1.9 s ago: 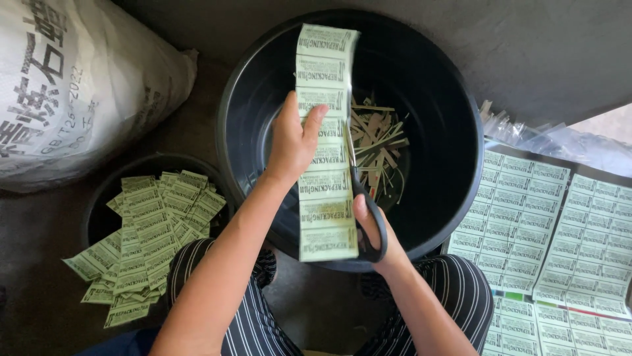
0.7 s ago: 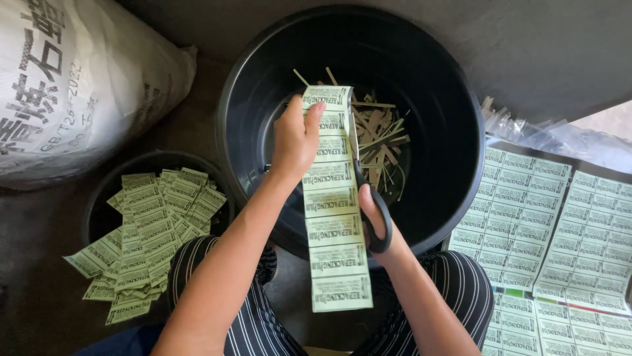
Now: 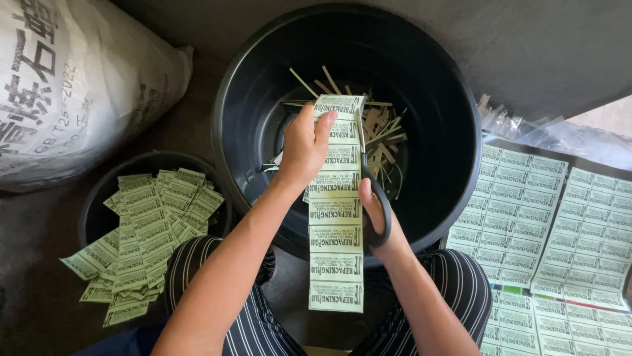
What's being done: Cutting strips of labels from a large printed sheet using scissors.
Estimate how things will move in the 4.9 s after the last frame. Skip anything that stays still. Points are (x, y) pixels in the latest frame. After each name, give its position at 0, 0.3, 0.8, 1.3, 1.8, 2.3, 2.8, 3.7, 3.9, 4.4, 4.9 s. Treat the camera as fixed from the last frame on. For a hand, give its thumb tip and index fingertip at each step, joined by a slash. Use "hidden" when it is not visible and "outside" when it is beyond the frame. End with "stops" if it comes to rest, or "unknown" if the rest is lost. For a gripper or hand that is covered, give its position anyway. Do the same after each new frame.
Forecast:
black-handled scissors: (367, 176) (374, 168) (412, 160) (415, 157) (442, 155) (465, 148) (447, 150) (432, 147) (413, 149) (357, 175) (361, 172)
green label strip: (336, 203) (341, 210) (221, 105) (163, 242) stops
green label strip: hidden hidden hidden hidden hidden (307, 150) (289, 98) (287, 101) (255, 96) (214, 101) (222, 108)
left hand: (331, 112)/(324, 129) (338, 120)/(329, 141) (154, 57)/(102, 61) (125, 289)/(69, 296) (303, 173)/(307, 171) (310, 164)/(304, 163) (244, 72)/(246, 63) (357, 135)/(354, 133) (355, 125)/(352, 157) (329, 122)/(330, 145) (332, 125)/(334, 145)
right hand: (356, 163)/(324, 175) (367, 158)/(337, 178) (411, 161)/(386, 180) (404, 161)/(391, 179) (428, 158)/(410, 174) (448, 154)/(429, 166) (427, 155)/(412, 172) (384, 164)/(394, 161) (406, 163)/(375, 167) (369, 191)/(337, 200) (363, 185)/(346, 207)

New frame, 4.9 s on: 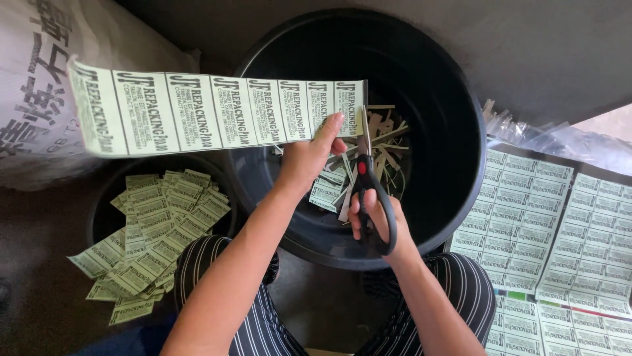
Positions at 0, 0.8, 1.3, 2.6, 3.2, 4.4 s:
black-handled scissors: (365, 176) (411, 158) (436, 156) (450, 164) (429, 158) (464, 159)
green label strip: (229, 112) (284, 104) (318, 115) (302, 154) (257, 128) (178, 224)
left hand: (338, 129)/(339, 149) (366, 159)/(360, 160) (378, 180)/(373, 168) (363, 156)/(367, 160) (385, 156)/(368, 140) (335, 176)/(322, 184)
right hand: (368, 188)/(350, 210) (402, 163)/(383, 184) (396, 174)/(401, 182) (403, 169)/(411, 169) (380, 176)/(391, 169) (419, 173)/(426, 170)

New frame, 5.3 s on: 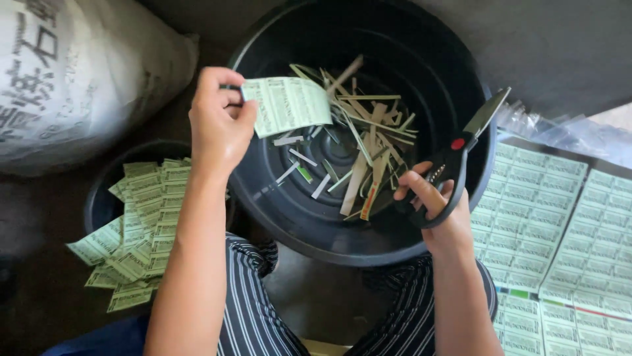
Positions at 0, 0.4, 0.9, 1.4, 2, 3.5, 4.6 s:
black-handled scissors: (455, 154) (451, 154) (496, 164) (485, 152) (422, 152) (359, 174) (367, 169)
green label strip: (288, 103) (332, 70) (352, 120) (335, 114) (260, 117) (206, 114) (231, 111)
left hand: (249, 103)/(241, 79) (252, 89)/(246, 69) (262, 103)/(260, 82) (229, 83)/(221, 63) (360, 130)/(359, 163) (329, 113)/(322, 116) (338, 129)/(333, 142)
right hand: (406, 175)/(413, 173) (403, 171)/(410, 167) (453, 144)/(456, 152) (423, 156)/(442, 154) (379, 166)/(369, 174) (366, 194)/(337, 201) (366, 178)/(349, 204)

